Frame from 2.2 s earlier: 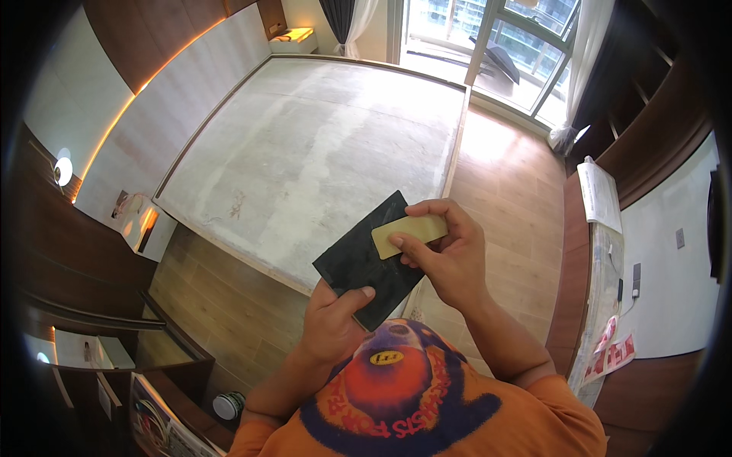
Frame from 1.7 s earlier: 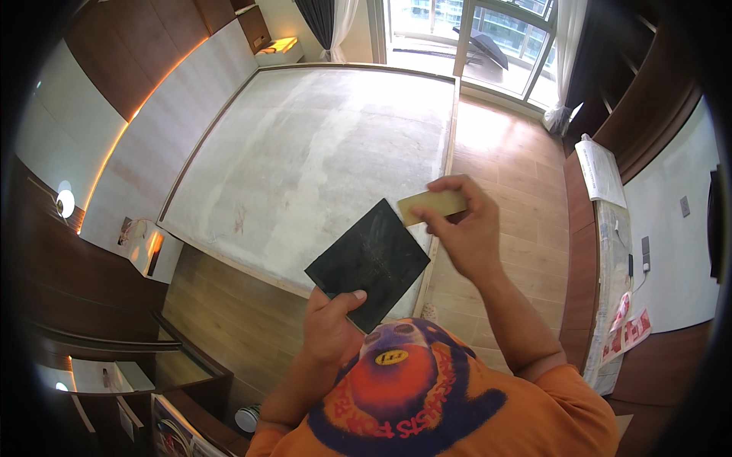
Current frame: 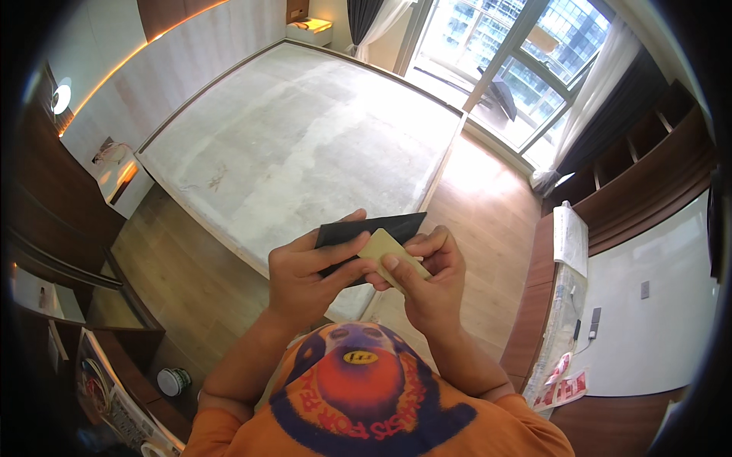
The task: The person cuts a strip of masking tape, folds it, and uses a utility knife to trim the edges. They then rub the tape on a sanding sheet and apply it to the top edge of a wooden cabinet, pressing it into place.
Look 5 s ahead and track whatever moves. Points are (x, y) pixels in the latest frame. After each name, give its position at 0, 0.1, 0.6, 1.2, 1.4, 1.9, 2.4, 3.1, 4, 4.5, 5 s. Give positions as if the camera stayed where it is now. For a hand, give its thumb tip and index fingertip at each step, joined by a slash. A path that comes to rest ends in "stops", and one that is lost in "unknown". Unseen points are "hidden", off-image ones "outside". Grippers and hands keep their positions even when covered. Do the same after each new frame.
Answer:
black sanding sheet: (360, 236) (359, 241) (366, 223) (375, 223) (372, 219) (349, 208) (350, 221) (347, 183) (346, 191) (354, 233) (351, 211)
tan rectangular card-like strip: (393, 259) (400, 257) (401, 234) (412, 221) (411, 210) (393, 227) (429, 166) (383, 200) (382, 218) (379, 228) (373, 248)
left hand: (367, 266)/(367, 234) (364, 265)/(364, 241) (363, 229)/(358, 199) (369, 227)/(387, 218) (371, 224)/(389, 218) (344, 213)/(360, 203) (335, 217)/(332, 184) (350, 198)/(351, 192) (352, 217)/(350, 207) (347, 240)/(351, 236) (335, 215)/(338, 203)
right hand: (392, 256)/(411, 254) (399, 250)/(418, 247) (391, 230)/(403, 219) (398, 214)/(400, 212) (396, 204)/(399, 202) (377, 221)/(379, 218) (411, 164)/(409, 165) (377, 199)/(383, 191) (378, 226)/(382, 220) (372, 230)/(378, 235) (368, 247)/(374, 243)

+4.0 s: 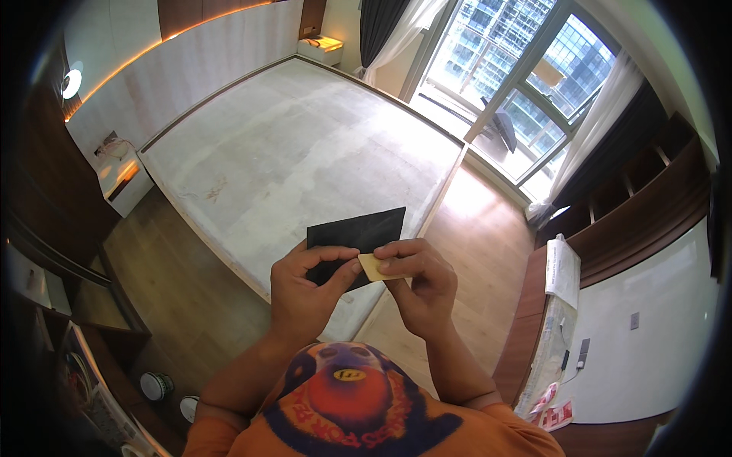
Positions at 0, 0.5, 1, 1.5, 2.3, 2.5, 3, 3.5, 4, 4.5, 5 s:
black sanding sheet: (352, 238) (353, 277) (354, 255) (352, 256) (358, 255) (356, 255) (245, 264) (233, 268) (324, 222) (385, 108) (409, 40)
tan rectangular card-like strip: (385, 266) (382, 276) (375, 295) (380, 268) (391, 261) (382, 266) (378, 265) (339, 222) (351, 191) (430, 67) outside
left hand: (357, 264)/(355, 254) (351, 286)/(354, 281) (340, 260)/(343, 248) (349, 271)/(353, 250) (341, 264)/(358, 249) (342, 264)/(357, 249) (222, 264)/(226, 254) (201, 256)/(202, 247) (308, 185)/(315, 182) (407, 55)/(411, 60) outside
right hand: (380, 273)/(385, 269) (375, 277)/(381, 283) (370, 293)/(377, 292) (364, 265)/(383, 242) (376, 262)/(391, 240) (365, 267)/(376, 245) (371, 269)/(367, 251) (331, 224)/(327, 228) (343, 189)/(346, 188) (416, 62)/(417, 62) outside

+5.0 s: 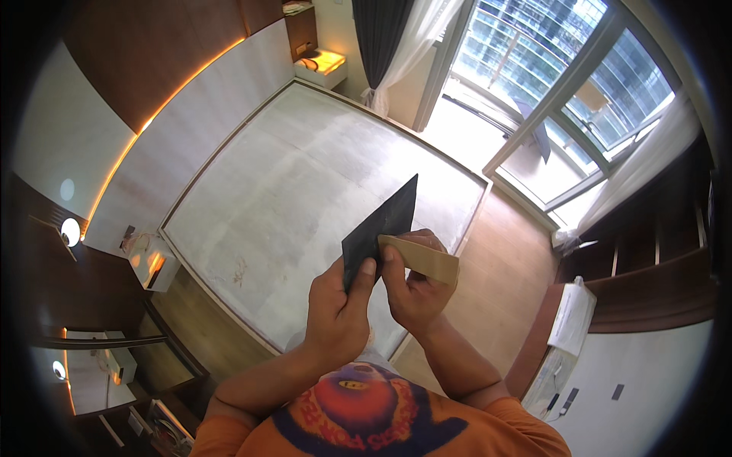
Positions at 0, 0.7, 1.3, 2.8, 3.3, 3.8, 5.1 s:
black sanding sheet: (377, 232) (314, 92) (302, 43) (272, 15) (290, 24) (309, 34) (309, 34)
tan rectangular card-like strip: (421, 258) (313, 54) (305, 6) outside (306, 14) hidden outside
left hand: (365, 260)/(381, 255) (277, 64)/(294, 68) (284, 15)/(291, 17) outside (280, 8)/(282, 9) (251, 54)/(251, 60) outside
right hand: (383, 248)/(387, 242) (294, 56)/(298, 55) (293, 10)/(294, 9) outside (300, 12)/(302, 18) (326, 39)/(325, 44) outside

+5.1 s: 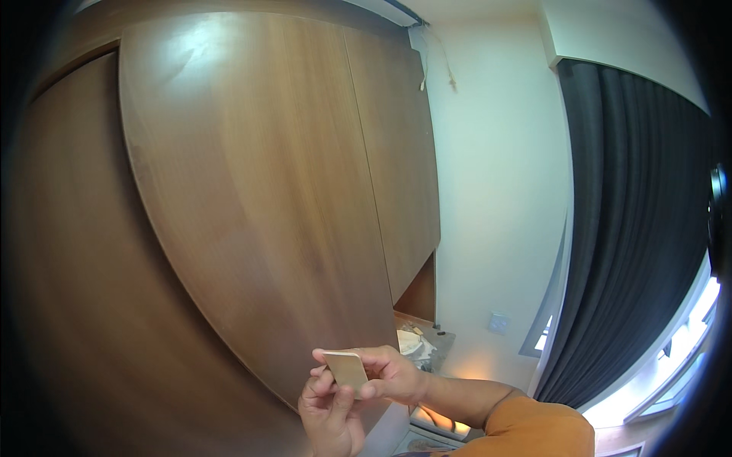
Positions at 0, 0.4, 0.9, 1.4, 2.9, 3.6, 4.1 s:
tan rectangular card-like strip: (347, 371) (387, 239) (386, 232) (359, 265) (411, 20) (393, 16) (370, 5)
left hand: (345, 386)/(333, 372) (354, 348)/(342, 331) (357, 341)/(343, 326) (358, 287)/(341, 265) (246, 344)/(227, 327) (253, 358)/(238, 339) (269, 353)/(257, 335)
right hand: (366, 388)/(317, 336) (400, 244)/(384, 223) (401, 228)/(381, 221) (356, 298)/(363, 258) (399, 20)/(398, 22) (387, 18)/(393, 14) (364, 6)/outside

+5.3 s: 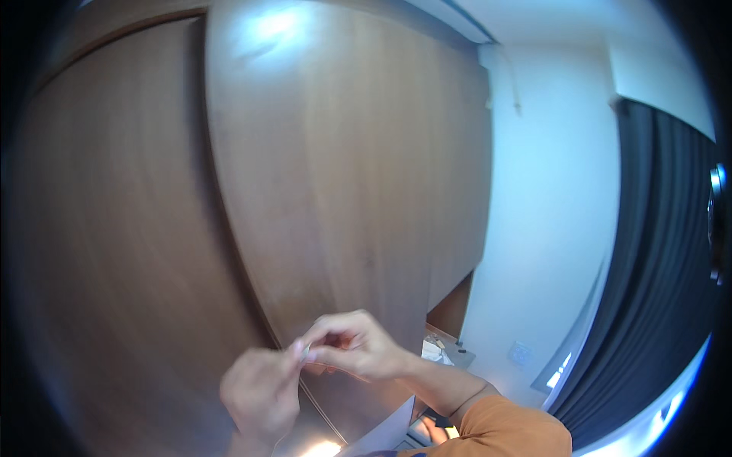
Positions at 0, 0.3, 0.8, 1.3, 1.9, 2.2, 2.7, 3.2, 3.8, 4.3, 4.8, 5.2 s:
tan rectangular card-like strip: (307, 352) (300, 378) (296, 388) hidden hidden hidden (292, 392) (277, 405) hidden hidden hidden hidden
left hand: (297, 360)/(297, 342) (287, 390)/(290, 375) (260, 400)/(254, 388) (257, 411)/(248, 398) (259, 409)/(247, 396) (259, 408)/(247, 395) (258, 412)/(246, 400) (258, 415)/(246, 404) (214, 436)/(204, 422) (208, 438)/(199, 427) (213, 437)/(205, 428) (208, 437)/(199, 429)
right hand: (310, 354)/(299, 352) (302, 388)/(296, 385) (457, 74)/(458, 60) (456, 37)/(466, 24) (450, 38)/(464, 24) (446, 33)/(461, 18) (427, 24)/(440, 3) (420, 22)/outside (449, 31)/(465, 30) (461, 36)/(475, 32) stops

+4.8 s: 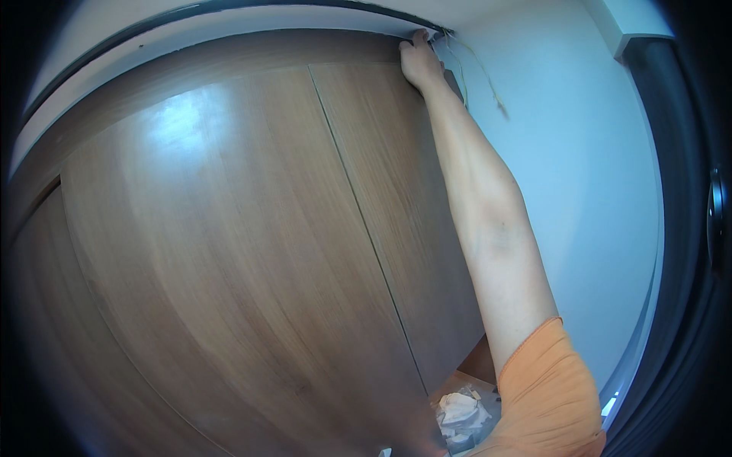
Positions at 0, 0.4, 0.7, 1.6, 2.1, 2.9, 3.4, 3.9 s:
right hand: (403, 42)/(425, 27) (400, 48)/(420, 33) (428, 55)/(433, 53) (440, 39)/(439, 42) (430, 41)/(436, 44) (445, 50)/(440, 36) (437, 54)/(432, 34) (430, 61)/(433, 42)

